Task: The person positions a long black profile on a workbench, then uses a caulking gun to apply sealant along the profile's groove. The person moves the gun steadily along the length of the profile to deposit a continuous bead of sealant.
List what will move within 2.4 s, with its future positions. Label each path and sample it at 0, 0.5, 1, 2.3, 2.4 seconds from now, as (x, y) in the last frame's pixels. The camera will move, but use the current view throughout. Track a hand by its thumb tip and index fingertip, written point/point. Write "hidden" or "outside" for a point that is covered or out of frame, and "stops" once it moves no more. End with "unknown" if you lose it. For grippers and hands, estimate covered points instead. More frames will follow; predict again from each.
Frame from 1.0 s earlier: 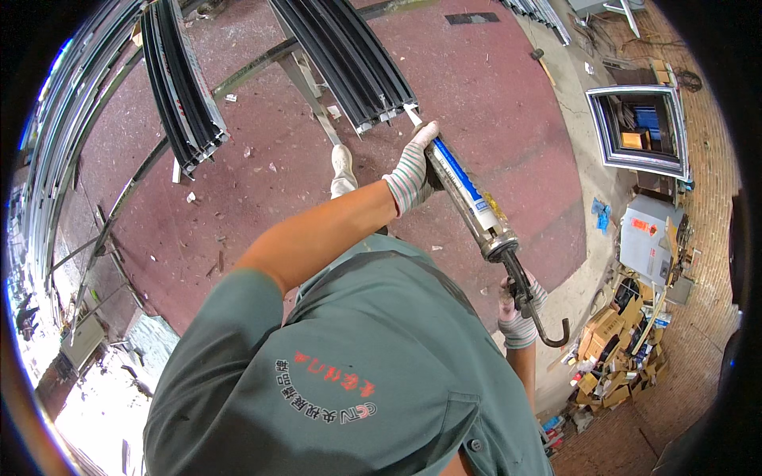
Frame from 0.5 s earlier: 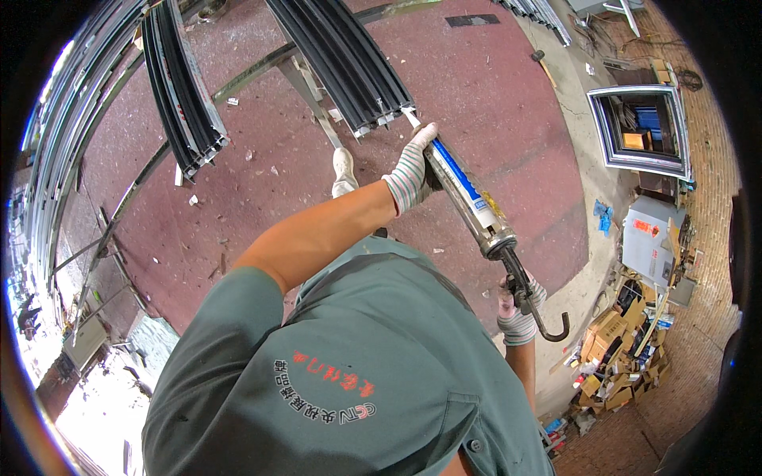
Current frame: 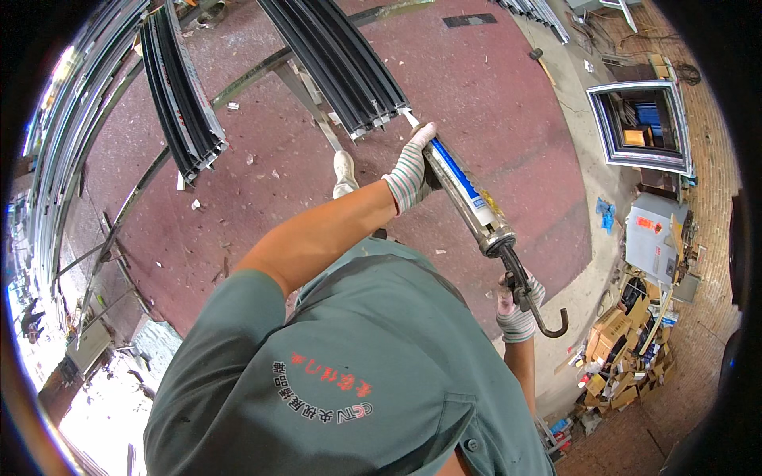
metal caulking gun with blue and white cartridge: (481, 219) (483, 217) (475, 223) (432, 73) (427, 68)
left hand: (432, 120)/(439, 143) (430, 121)/(438, 143) (430, 126)/(434, 146) (302, 208)/(297, 217) (307, 213)/(303, 222)
right hand: (496, 283)/(507, 275) (503, 286)/(515, 259) (516, 295)/(512, 262) (455, 90)/(455, 82) (446, 79)/(445, 71)

